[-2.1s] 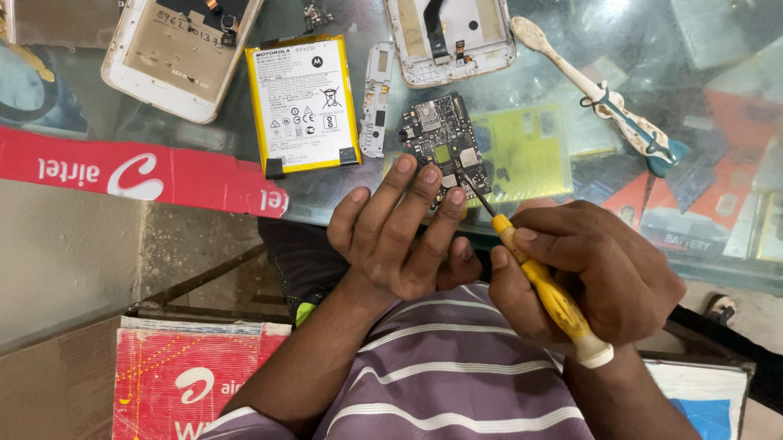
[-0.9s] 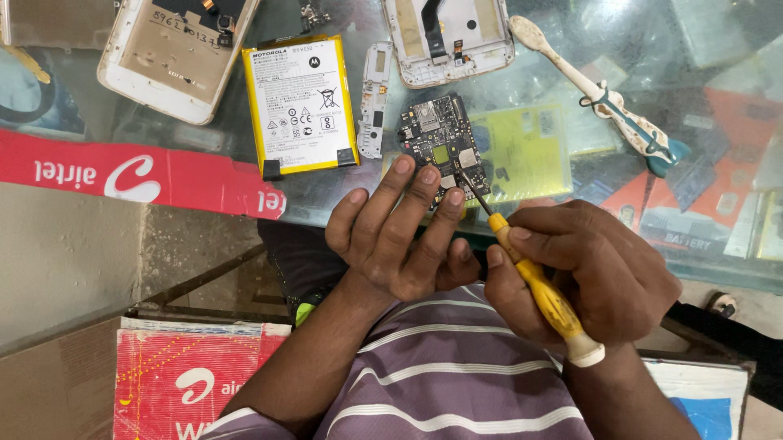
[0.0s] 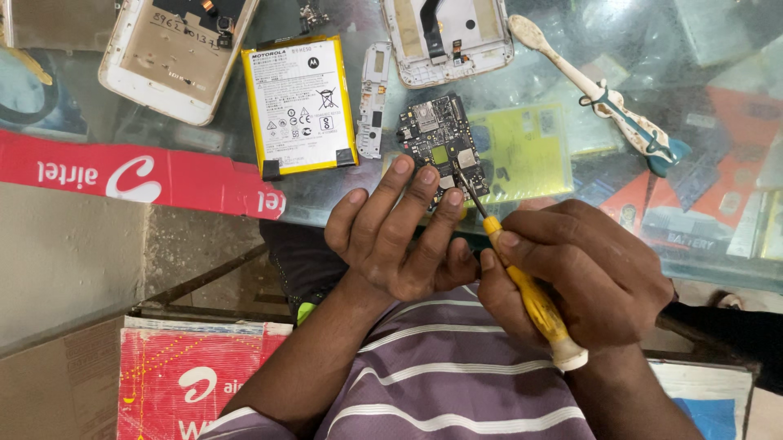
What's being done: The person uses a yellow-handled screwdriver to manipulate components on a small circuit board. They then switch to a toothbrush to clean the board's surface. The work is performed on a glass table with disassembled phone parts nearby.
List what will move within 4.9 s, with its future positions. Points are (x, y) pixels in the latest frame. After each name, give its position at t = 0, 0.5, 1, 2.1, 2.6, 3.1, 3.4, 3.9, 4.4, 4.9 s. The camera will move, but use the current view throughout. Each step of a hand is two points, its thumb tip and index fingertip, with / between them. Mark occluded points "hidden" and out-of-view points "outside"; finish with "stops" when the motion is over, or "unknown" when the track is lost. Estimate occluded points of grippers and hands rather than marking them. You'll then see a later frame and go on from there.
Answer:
yellow-handled screwdriver: (519, 274) (536, 265) (527, 265) (531, 262) (538, 265) (555, 264) (560, 258) (534, 268) (544, 270) (546, 261)
right hand: (494, 233)/(514, 236) (501, 223)/(534, 228) (492, 225)/(525, 233) (500, 227)/(528, 232) (511, 224)/(537, 241) (532, 219)/(549, 235) (533, 219)/(569, 228) (504, 223)/(536, 231) (513, 226)/(541, 234) (520, 218)/(549, 228)

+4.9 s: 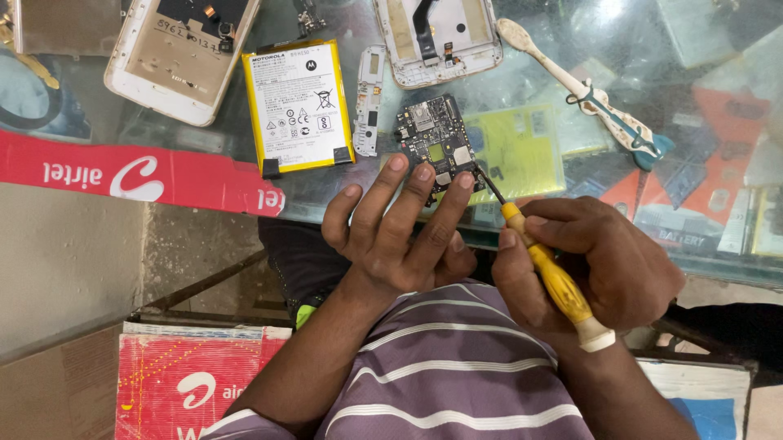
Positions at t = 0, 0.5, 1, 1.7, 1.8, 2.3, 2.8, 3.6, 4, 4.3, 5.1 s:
yellow-handled screwdriver: (541, 257) (538, 261) (540, 249) (532, 239) (533, 238) (537, 244) (540, 248) (537, 248) (535, 249) (538, 254) (538, 246)
left hand: (452, 230)/(464, 175) (447, 231)/(462, 175) (447, 223)/(462, 169) (460, 230)/(452, 164) (466, 234)/(452, 166) (497, 253)/(462, 172) (497, 255)/(462, 175) (498, 247)/(463, 177) (499, 245)/(463, 177) (503, 252)/(464, 179) (504, 255)/(463, 176)
right hand: (514, 215)/(543, 225) (508, 214)/(537, 224) (510, 213)/(543, 218) (502, 208)/(530, 203) (504, 207)/(532, 204) (500, 201)/(535, 205) (505, 210)/(541, 211) stops

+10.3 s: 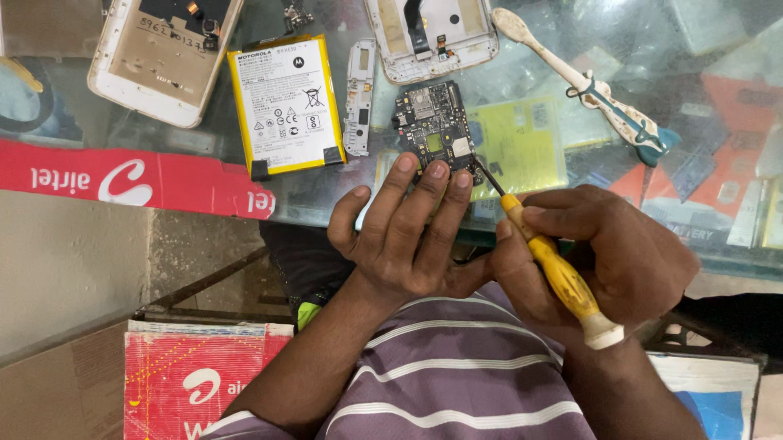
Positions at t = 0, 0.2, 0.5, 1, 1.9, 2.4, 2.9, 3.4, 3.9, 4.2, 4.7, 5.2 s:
yellow-handled screwdriver: (542, 248) (542, 250) (542, 250) (538, 251) (540, 250) (538, 240) (549, 260) (549, 265) (553, 266) stops
small black circuit board: (436, 138) (437, 139) (438, 138) (436, 139) (436, 144) (438, 149) stops
left hand: (507, 254)/(461, 171) (506, 256)/(460, 172) (506, 254)/(460, 170) (505, 250)/(462, 172) (498, 250)/(460, 176) (502, 251)/(462, 182) (506, 260)/(463, 182) (499, 253)/(462, 184) (502, 262)/(463, 187) stops
right hand: (504, 210)/(539, 214) (504, 208)/(541, 212) (502, 205)/(541, 209) (499, 209)/(538, 210) (507, 212)/(544, 216) (516, 204)/(547, 217) (510, 209)/(545, 222) (511, 217)/(549, 231) (512, 220)/(550, 231) (516, 211)/(548, 231) (514, 215)/(557, 224) (515, 203)/(549, 229)

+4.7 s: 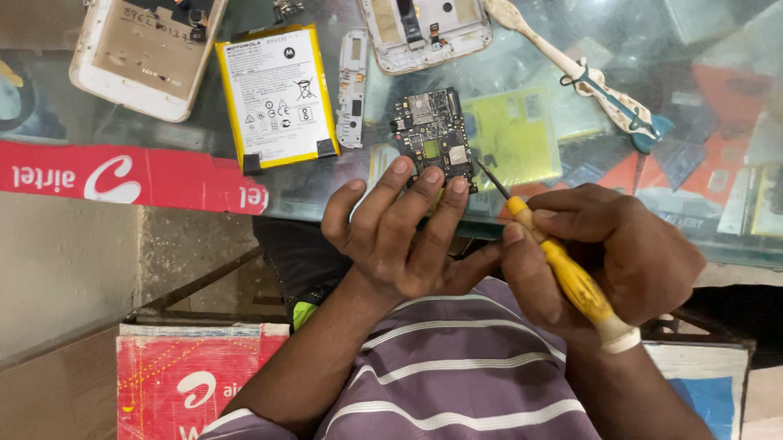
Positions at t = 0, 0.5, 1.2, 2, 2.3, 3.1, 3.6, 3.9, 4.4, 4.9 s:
yellow-handled screwdriver: (554, 252) (551, 252) (554, 263) (547, 268) (549, 255) (551, 273) (557, 272) (553, 274) (561, 252) (552, 266)
small black circuit board: (432, 145) (437, 146) (433, 150) (431, 155) (425, 158) (427, 161) (429, 161) (430, 163) (428, 162) (425, 158)
left hand: (503, 242)/(459, 179) (500, 256)/(462, 180) (503, 247)/(459, 182) (497, 251)/(457, 188) (496, 254)/(451, 188) (499, 258)/(453, 195) (502, 262)/(457, 192) (501, 264)/(456, 195) (502, 259)/(456, 191) (497, 254)/(450, 189)
right hand: (510, 207)/(552, 214) (510, 194)/(544, 220) (519, 222)/(550, 232) (513, 215)/(548, 235) (516, 205)/(549, 224) (518, 219)/(548, 232) (520, 232)/(554, 242) (518, 226)/(551, 236) (535, 208)/(566, 224) (513, 225)/(549, 229)

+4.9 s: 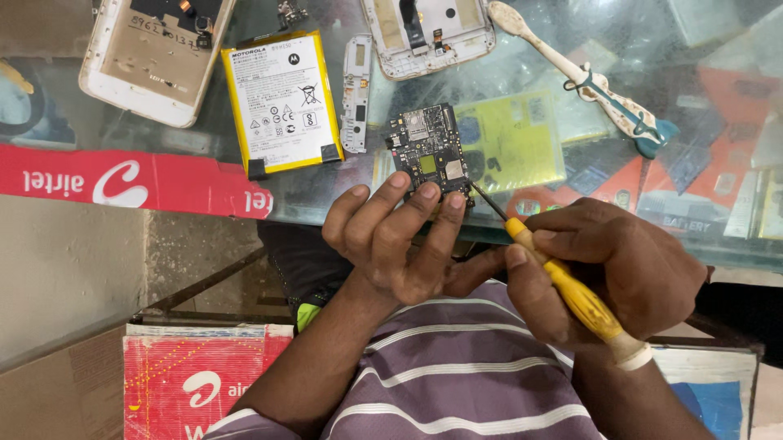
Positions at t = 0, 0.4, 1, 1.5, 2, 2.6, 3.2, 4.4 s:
yellow-handled screwdriver: (555, 270) (550, 268) (558, 279) (560, 278) (562, 278) (569, 270) (568, 275) (632, 219)
left hand: (501, 257)/(454, 192) (498, 259)/(456, 202) (500, 267)/(457, 204) (498, 266)/(457, 205) (501, 267)/(455, 204) (504, 259)/(455, 199) (505, 266)/(457, 205) (516, 261)/(455, 191)
right hand: (516, 228)/(553, 232) (517, 224)/(551, 237) (523, 234)/(556, 244) (519, 241)/(557, 243) (524, 245)/(557, 249) (536, 238)/(567, 243) (529, 234)/(564, 235) (616, 225)/(628, 184)

